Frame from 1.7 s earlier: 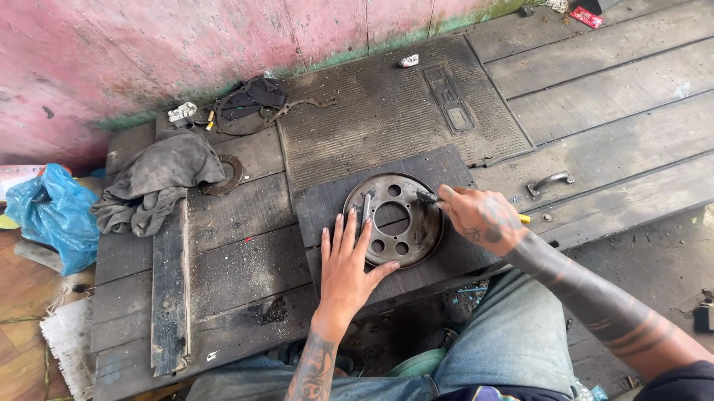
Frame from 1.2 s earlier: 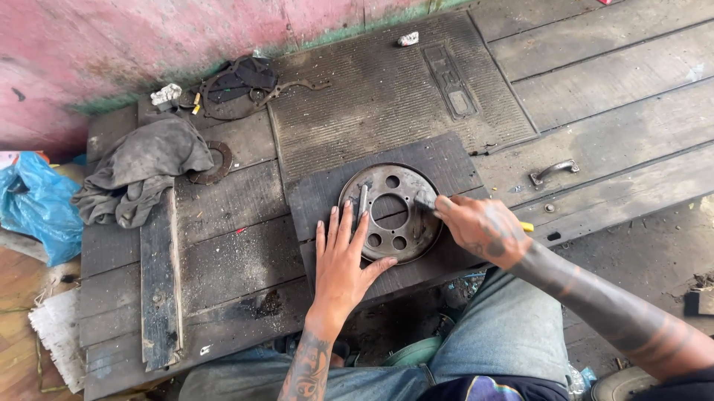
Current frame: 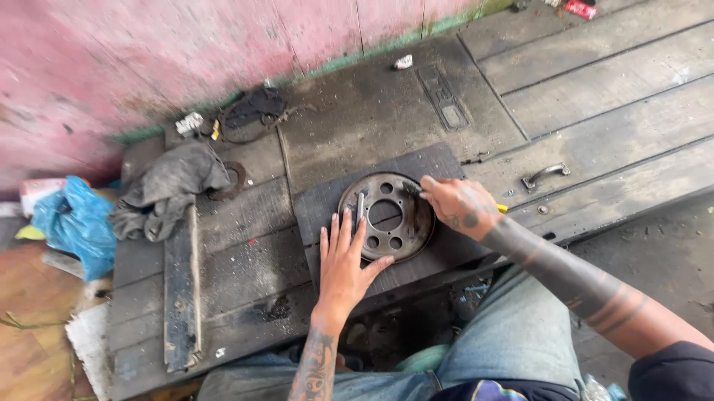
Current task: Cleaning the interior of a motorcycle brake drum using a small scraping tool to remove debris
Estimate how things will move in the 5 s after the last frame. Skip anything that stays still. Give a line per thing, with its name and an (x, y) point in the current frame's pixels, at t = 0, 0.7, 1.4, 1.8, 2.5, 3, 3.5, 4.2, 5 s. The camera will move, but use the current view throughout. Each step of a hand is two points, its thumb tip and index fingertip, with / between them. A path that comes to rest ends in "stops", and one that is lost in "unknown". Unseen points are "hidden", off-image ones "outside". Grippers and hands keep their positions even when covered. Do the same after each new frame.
yellow-handled wire brush: (455, 199) (458, 186) (488, 214) (478, 218) (470, 224) (463, 218) (461, 218) (470, 184) (460, 206)
left hand: (395, 259)/(364, 219) (399, 256)/(368, 216) (398, 257)/(370, 217) (398, 256)/(372, 221) (395, 263)/(391, 241) (395, 262)/(392, 243) (394, 261)/(390, 243) (394, 265)/(387, 244) (393, 261)/(376, 242)
right hand: (431, 194)/(428, 189) (429, 187)/(422, 180) (459, 216)/(462, 210) (455, 217)/(453, 208) (446, 234)/(442, 224) (437, 235)/(436, 231) (447, 233)/(444, 224) (446, 206)/(450, 205) (440, 222)/(442, 218)

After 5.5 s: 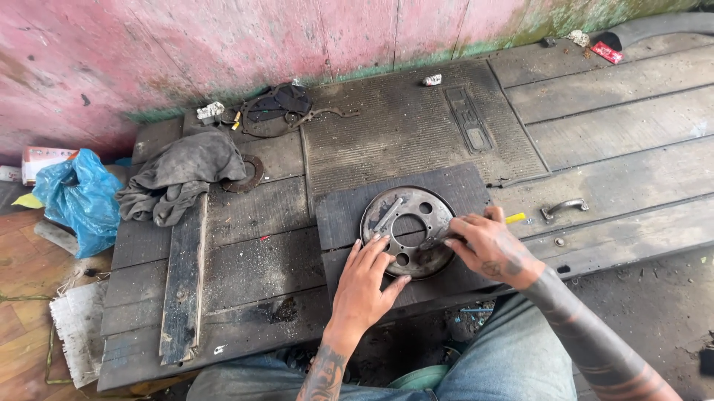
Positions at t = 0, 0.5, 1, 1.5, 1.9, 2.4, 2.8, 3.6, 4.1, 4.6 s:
yellow-handled wire brush: (473, 232) (475, 229) (477, 222) (492, 211) (478, 227) (495, 226) (498, 237) (494, 234) (494, 234) (498, 251)
right hand: (451, 234)/(459, 238) (447, 232)/(454, 234) (452, 234)/(451, 234) (464, 219)/(467, 221) (458, 224)/(461, 225) (471, 222)/(478, 222) (473, 229)/(476, 227) (472, 228)/(475, 227) (467, 225)/(473, 225) (477, 243)/(473, 240)

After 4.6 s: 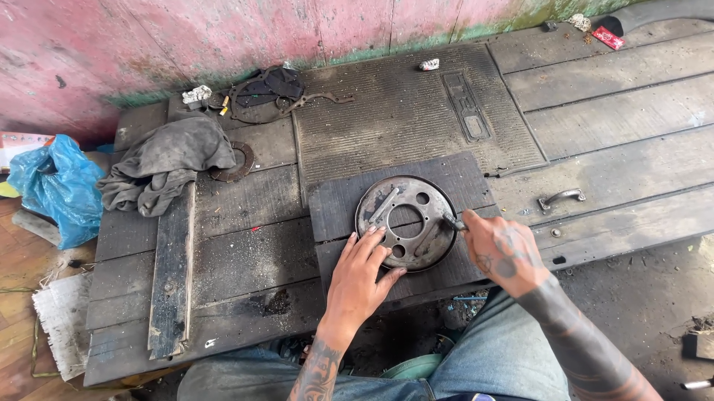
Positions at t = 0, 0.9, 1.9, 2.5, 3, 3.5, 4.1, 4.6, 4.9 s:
round metal brake drum plate: (406, 223) (406, 221) (406, 221) (406, 220) (408, 223) (411, 236) (410, 238) (406, 235) (404, 234)
yellow-handled wire brush: (493, 243) (491, 244) (497, 247) (493, 246) (483, 257) (489, 208) (484, 211) (471, 231) (457, 243)
right hand: (472, 235)/(468, 232) (466, 233)/(464, 238) (471, 234)/(466, 229) (466, 239)/(469, 233) (456, 250)/(458, 243) (463, 229)/(463, 219) (452, 227)/(452, 217) (443, 248)/(436, 228) (433, 259)/(427, 248)

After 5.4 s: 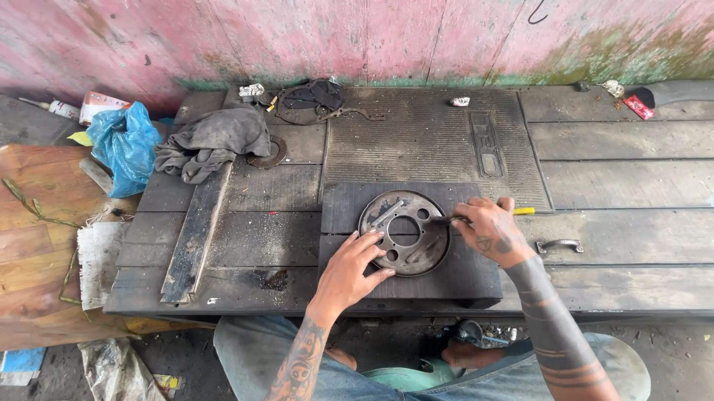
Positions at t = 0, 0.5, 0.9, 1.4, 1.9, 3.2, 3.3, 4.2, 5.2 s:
yellow-handled wire brush: (482, 216) (477, 223) (473, 224) (481, 227) (488, 240) (476, 239) (476, 238) (465, 226) (421, 228)
right hand: (447, 231)/(447, 219) (448, 231)/(445, 225) (452, 227)/(450, 222) (461, 235)/(460, 229) (459, 248)/(462, 246) (457, 231)/(456, 228) (456, 228)/(453, 225) (438, 217)/(441, 210) (398, 218)/(399, 212)

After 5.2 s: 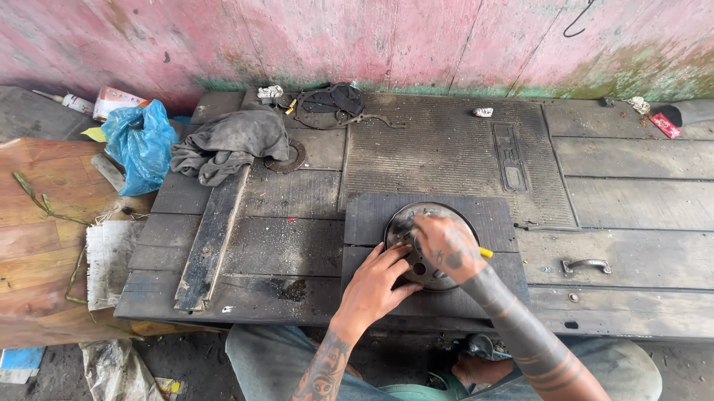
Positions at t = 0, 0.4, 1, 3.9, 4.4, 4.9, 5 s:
yellow-handled wire brush: (444, 238) (448, 234) (457, 231) (488, 203) (477, 206) (483, 209) (487, 208)
left hand: (420, 288)/(407, 271) (421, 288)/(408, 271) (420, 288)/(409, 271) (415, 283)/(401, 248) stops
right hand: (420, 228)/(420, 221) (420, 229)/(424, 227) (431, 222)/(435, 221) (462, 212)/(467, 213) (455, 209)/(457, 209) (457, 211)/(461, 214) (460, 212)/(463, 214)

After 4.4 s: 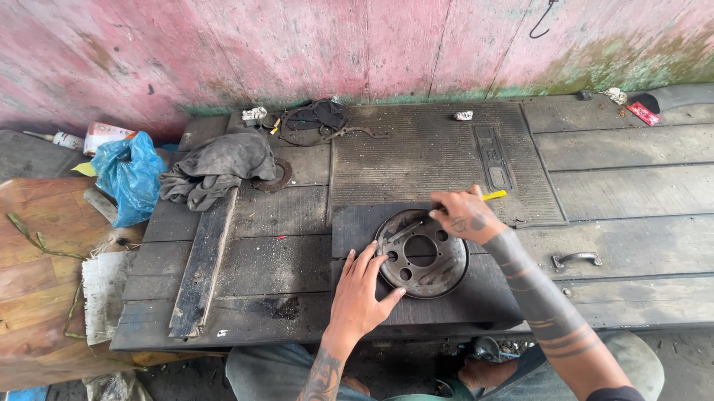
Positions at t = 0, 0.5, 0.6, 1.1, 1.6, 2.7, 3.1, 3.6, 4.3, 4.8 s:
yellow-handled wire brush: (459, 208) (465, 210) (468, 209) (475, 213) (496, 237) (497, 260) (502, 255) (495, 259) (501, 256) (506, 254)
right hand: (438, 213)/(439, 213) (440, 214)/(445, 217) (443, 216)/(445, 217) (443, 220)/(447, 224) (469, 240)/(474, 238) (471, 265)/(473, 265) (474, 256)/(478, 255) (468, 256)/(470, 258) (470, 256)/(470, 257) (470, 250)/(475, 252)

